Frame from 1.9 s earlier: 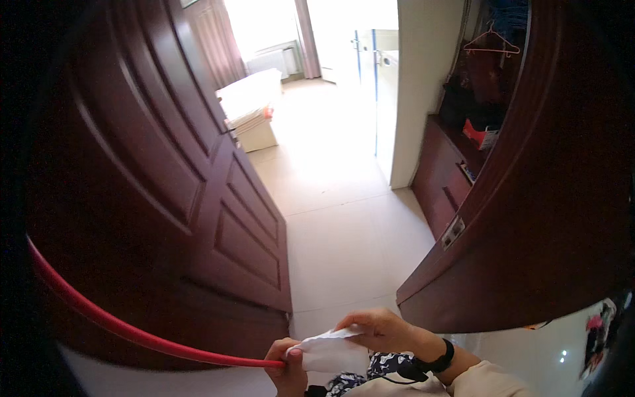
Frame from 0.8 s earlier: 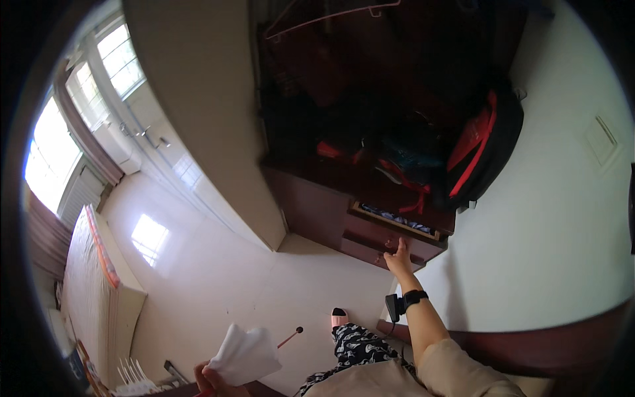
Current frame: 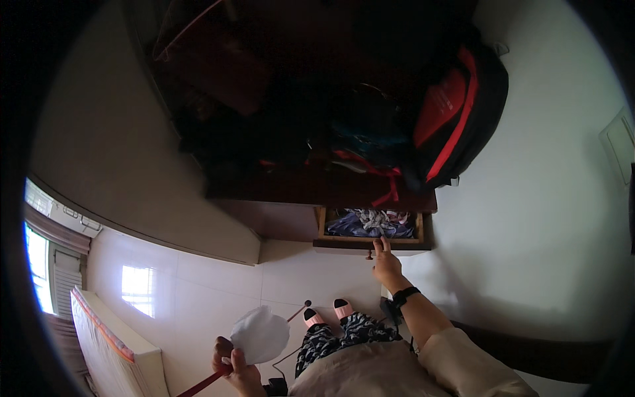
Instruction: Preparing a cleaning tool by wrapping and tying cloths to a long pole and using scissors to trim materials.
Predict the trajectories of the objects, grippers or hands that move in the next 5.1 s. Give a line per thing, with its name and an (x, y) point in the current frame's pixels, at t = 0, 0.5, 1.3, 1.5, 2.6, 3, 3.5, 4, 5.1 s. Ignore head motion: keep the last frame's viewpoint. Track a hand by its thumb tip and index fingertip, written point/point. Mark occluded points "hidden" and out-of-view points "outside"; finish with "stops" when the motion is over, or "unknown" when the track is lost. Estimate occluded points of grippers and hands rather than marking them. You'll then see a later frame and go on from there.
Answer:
long red pole: (201, 385) (203, 335) (222, 339) (221, 339) (226, 351) (222, 354) stops
white cloth: (260, 335) (273, 291) (283, 301) (285, 299) (287, 309) (286, 307) (284, 307) stops
pink and white printed ribbon: (397, 217) (397, 217) (406, 208) (412, 207) (358, 193) stops
purple and white cloth strip: (365, 228) (365, 228) (365, 228) (365, 228) (365, 228) (365, 228) (399, 203) (342, 227) (376, 211)
bunch of purple cloth strips: (347, 225) (347, 225) (347, 225) (347, 225) (347, 225) (347, 225) (398, 226) (339, 227) (368, 219)
left hand: (233, 350)/(224, 343) (250, 294)/(246, 307) (264, 305)/(254, 315) (268, 301)/(257, 316) (272, 312)/(261, 323) stops
right hand: (377, 265)/(378, 240) (377, 264)/(378, 245) (421, 211)/(423, 212) (443, 202)/(439, 202) (402, 205)/(402, 200) (371, 238)/(372, 231) (398, 202)/(403, 201) (357, 233)/(358, 222) (395, 212)/(402, 192)

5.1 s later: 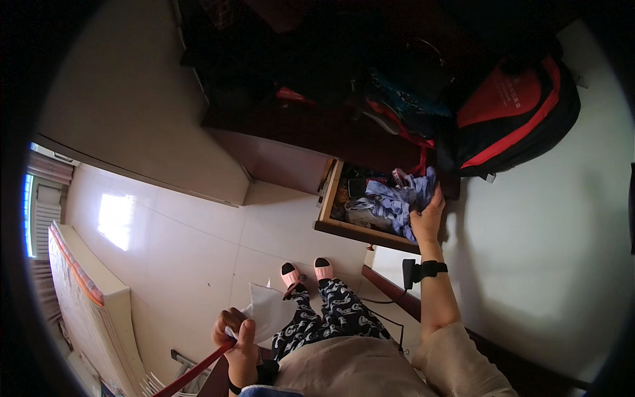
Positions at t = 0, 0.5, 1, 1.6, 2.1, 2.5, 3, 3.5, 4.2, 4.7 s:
purple and white cloth strip: (402, 198) (361, 207) (360, 206) (393, 198) (394, 203) (389, 201) (405, 205) (403, 198) (416, 180) (445, 176)
bunch of purple cloth strips: (389, 205) (359, 210) (356, 210) (384, 210) (403, 218) (401, 214) (414, 219) (398, 215) (389, 211) (395, 206)
right hand: (418, 203)/(434, 184) (375, 219)/(370, 208) (373, 215)/(368, 202) (393, 213)/(389, 197) (342, 215)/(342, 212) (364, 208)/(359, 212) (383, 212)/(379, 204) (393, 198)/(392, 196) (438, 181)/(436, 176) (452, 178)/(442, 172)

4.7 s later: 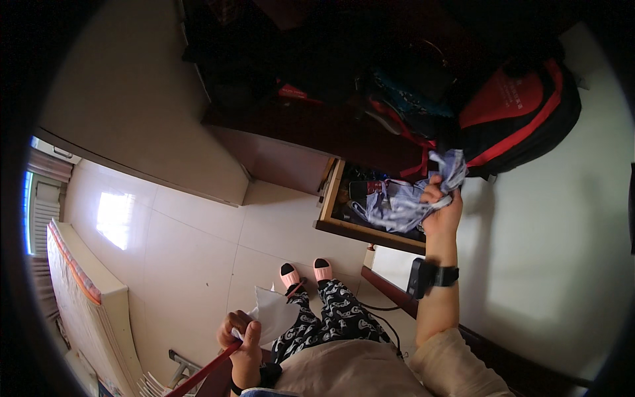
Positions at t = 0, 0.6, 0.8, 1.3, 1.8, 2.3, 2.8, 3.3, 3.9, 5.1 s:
long red pole: (202, 373) (184, 364) (180, 356) (212, 353) (204, 350) (205, 353) (203, 354) (195, 364) (107, 334) outside
white cloth: (273, 315) (275, 324) (270, 325) (282, 328) (280, 326) (279, 326) (282, 326) (280, 326) (289, 314) outside
wooden drawer: (378, 211) (378, 211) (378, 211) (378, 211) (378, 211) (381, 215) (386, 209) (386, 199) stops
purple and white cloth strip: (444, 177) (240, 311) (239, 309) (252, 309) (249, 306) (248, 307) (250, 308) (249, 307) (262, 281) outside
bunch of purple cloth strips: (395, 206) (417, 208) (411, 204) (381, 207) (395, 207) (419, 203) (419, 203) (419, 203) hidden hidden
left hand: (258, 319)/(244, 333) (250, 322)/(235, 305) (244, 316)/(235, 305) (251, 320)/(248, 310) (254, 316)/(245, 306) (250, 315)/(242, 309) (254, 314)/(243, 305) (263, 318)/(262, 306) (271, 294)/(281, 293) outside
right hand: (452, 179)/(442, 173) (308, 284)/(299, 261) (423, 207)/(442, 193) (385, 218)/(385, 209) (355, 222)/(361, 209) (371, 247)/(386, 221) (378, 231)/(388, 209) (387, 218)/(382, 217) (365, 214)/(354, 205) outside

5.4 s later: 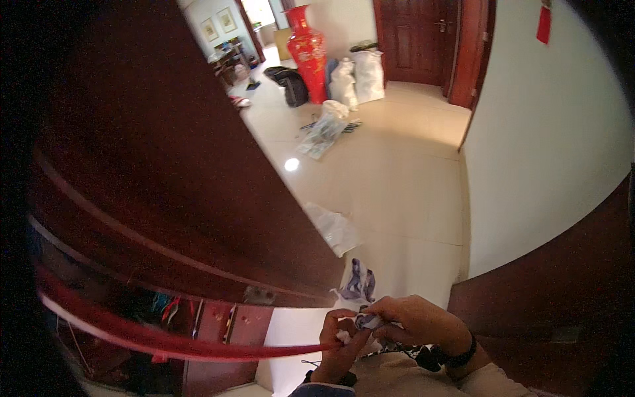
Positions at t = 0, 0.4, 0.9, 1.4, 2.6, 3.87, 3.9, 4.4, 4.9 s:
long red pole: (198, 348) (327, 119) (351, 70) (325, 55) (202, 57) (204, 43) (206, 43) (241, 31) (248, 25)
white cloth: (345, 337) (428, 248) (398, 148) hidden (244, 67) (227, 55) (229, 54) (242, 46) (251, 37)
purple and white cloth strip: (362, 298) (441, 207) (407, 127) (375, 88) (244, 64) (242, 44) (242, 44) (247, 36) (252, 35)
left hand: (366, 324)/(354, 313) (429, 223)/(430, 215) (399, 129)/(401, 131) (369, 88)/(369, 90) (239, 64)/(239, 64) (226, 50)/(226, 50) (227, 50)/(228, 49) (247, 40)/(247, 40) (252, 32)/(252, 34)
right hand: (377, 329)/(368, 308) (444, 224)/(442, 211) (411, 127)/(412, 119) (379, 83)/(377, 78) (249, 61)/(246, 59) (245, 39)/(244, 40) (244, 39)/(243, 40) (246, 33)/(247, 32) (257, 37)/(258, 37)

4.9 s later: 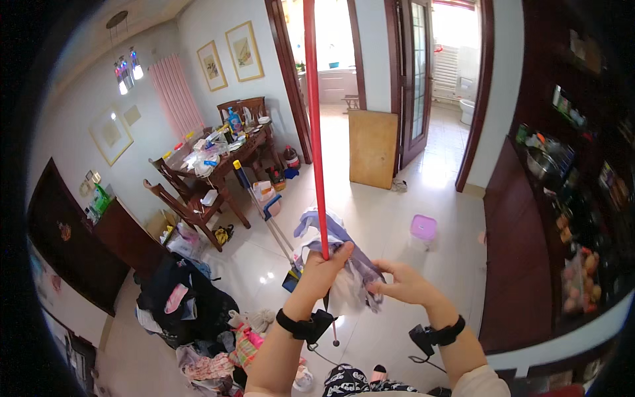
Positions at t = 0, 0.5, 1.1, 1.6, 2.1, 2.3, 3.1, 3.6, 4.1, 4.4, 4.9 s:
long red pole: (316, 154) (276, 96) (259, 83) (291, 77) (313, 70) (320, 66) (319, 61) (323, 63) (309, 62) (303, 61) (298, 57)
white cloth: (346, 293) (323, 179) (318, 131) (316, 109) (319, 93) (320, 88) (328, 81) (334, 78) (323, 76) (319, 77) (314, 72)
purple and white cloth strip: (342, 248) (336, 165) (328, 126) (315, 102) (330, 92) (327, 88) (342, 79) (337, 70) (340, 70) (341, 70) (335, 66)
left hand: (346, 240)/(347, 249) (318, 141)/(313, 145) (303, 114)/(298, 111) (315, 97)/(316, 100) (319, 84)/(322, 87) (322, 79)/(326, 83) (330, 74)/(330, 74) (333, 73)/(334, 74) (319, 72)/(321, 73) (314, 72)/(315, 73) (309, 67)/(309, 69)
right hand: (375, 277)/(371, 259) (389, 182)/(387, 182) (392, 130)/(391, 129) (319, 104)/(320, 102) (335, 87)/(336, 87) (327, 93)/(329, 93) (350, 78)/(347, 80) (339, 67)/(337, 68) (360, 63)/(358, 63) (367, 65)/(365, 66) (353, 60)/(352, 60)

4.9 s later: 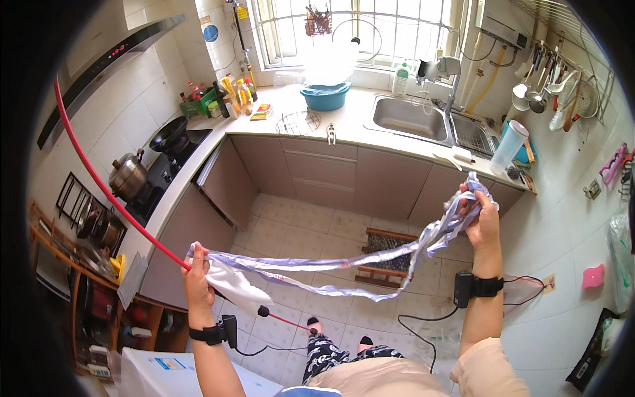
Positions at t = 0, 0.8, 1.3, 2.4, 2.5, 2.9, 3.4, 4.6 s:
long red pole: (109, 197) (170, 126) (296, 88) (209, 115) (192, 114) (178, 115) (219, 113) (176, 140)
white cloth: (238, 288) (234, 208) (278, 203) (265, 207) (257, 206) (241, 205) (254, 208) (217, 223)
purple and white cloth strip: (382, 263) (326, 183) (305, 146) (321, 152) (320, 162) (327, 175) (287, 206) (287, 199)
left hand: (195, 242)/(202, 249) (227, 173)/(227, 188) (295, 170)/(296, 157) (268, 181)/(269, 187) (256, 178)/(257, 184) (229, 172)/(232, 182) (247, 169)/(253, 188) (205, 197)/(219, 203)
right hand: (480, 187)/(473, 180) (365, 139)/(364, 139) (298, 125)/(289, 121) (378, 100)/(369, 108) (410, 109)/(404, 118) (456, 125)/(449, 129) (285, 209)/(285, 189) (221, 193)/(225, 196)

